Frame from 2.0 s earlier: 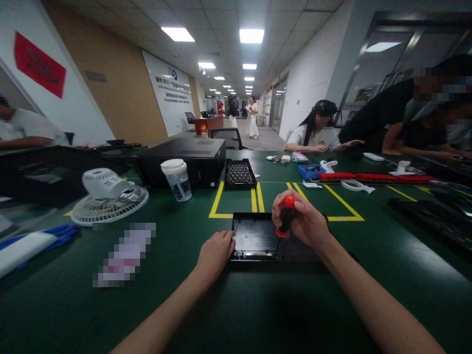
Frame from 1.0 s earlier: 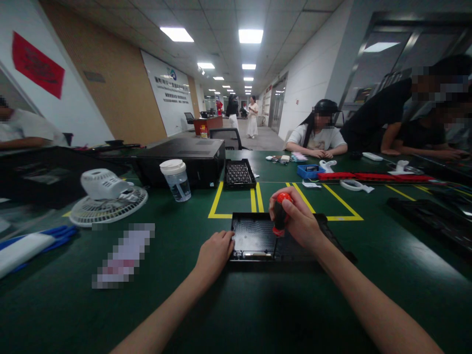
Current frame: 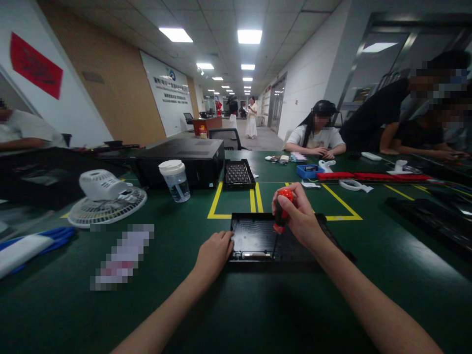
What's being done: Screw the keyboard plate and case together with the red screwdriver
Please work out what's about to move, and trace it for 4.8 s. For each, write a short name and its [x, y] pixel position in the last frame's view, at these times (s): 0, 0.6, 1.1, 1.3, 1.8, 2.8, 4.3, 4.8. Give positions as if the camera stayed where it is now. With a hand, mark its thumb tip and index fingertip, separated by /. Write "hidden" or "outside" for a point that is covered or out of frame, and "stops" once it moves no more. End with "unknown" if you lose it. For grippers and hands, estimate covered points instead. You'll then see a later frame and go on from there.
right hand: [279, 197]/[283, 196] [277, 201]/[287, 199] [277, 200]/[291, 201] [277, 201]/[290, 201] [273, 204]/[288, 205] [277, 201]/[290, 198] [294, 193]/[281, 204] [293, 195]/[282, 204]

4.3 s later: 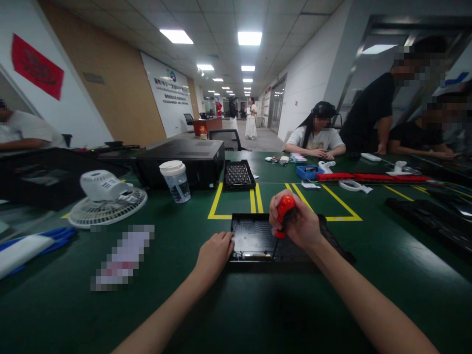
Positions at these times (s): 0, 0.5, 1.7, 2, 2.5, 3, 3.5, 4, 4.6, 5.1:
right hand: [293, 194]/[281, 204] [292, 196]/[282, 205] [292, 198]/[287, 202] [290, 202]/[289, 202] [288, 204]/[291, 205] [285, 204]/[292, 207] [283, 205]/[292, 208] stops

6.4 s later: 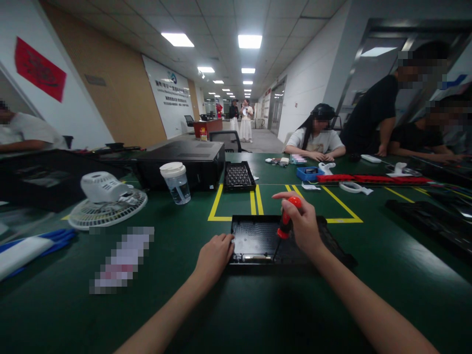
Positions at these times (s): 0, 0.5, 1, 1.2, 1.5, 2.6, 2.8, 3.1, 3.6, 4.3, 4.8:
right hand: [283, 201]/[276, 199] [283, 208]/[279, 206] [292, 204]/[282, 211] [296, 199]/[282, 210] [294, 199]/[281, 210] [296, 200]/[283, 209] [296, 201]/[285, 208] [297, 200]/[286, 207] [296, 201]/[289, 208] [295, 206]/[292, 208] [294, 209]/[291, 209]

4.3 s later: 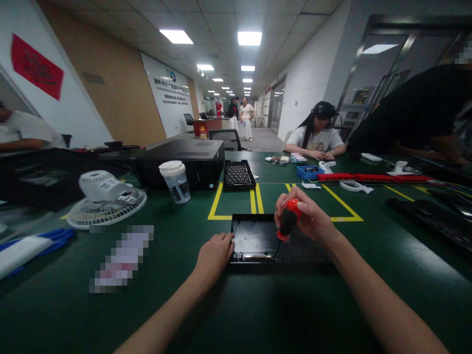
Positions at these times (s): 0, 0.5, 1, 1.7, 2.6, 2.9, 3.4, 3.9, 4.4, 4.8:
right hand: [298, 204]/[295, 207] [297, 207]/[293, 207] [297, 208]/[297, 209] [296, 213]/[284, 209] [291, 213]/[289, 212] [289, 211]/[291, 212] [286, 207]/[296, 212] [286, 205]/[300, 212] [287, 203]/[303, 212] [286, 202]/[305, 211]

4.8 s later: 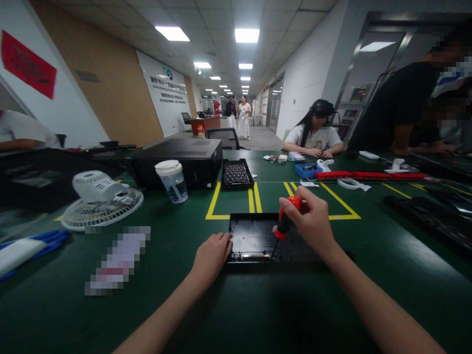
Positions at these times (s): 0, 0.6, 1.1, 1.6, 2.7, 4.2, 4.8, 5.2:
right hand: [281, 201]/[300, 210] [283, 200]/[299, 212] [285, 200]/[280, 205] [283, 206]/[273, 200] [291, 196]/[281, 209] [295, 200]/[284, 206] [297, 203]/[288, 204] [296, 205]/[291, 206]

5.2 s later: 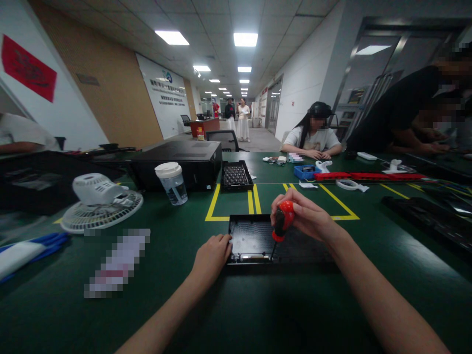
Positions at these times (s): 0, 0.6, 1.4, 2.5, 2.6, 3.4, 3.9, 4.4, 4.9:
right hand: [294, 206]/[289, 207] [292, 208]/[290, 208] [290, 212]/[290, 204] [288, 214]/[281, 206] [287, 214]/[281, 206] [285, 212]/[286, 207] [286, 210]/[292, 207] [283, 202]/[297, 205] [283, 201]/[299, 205]

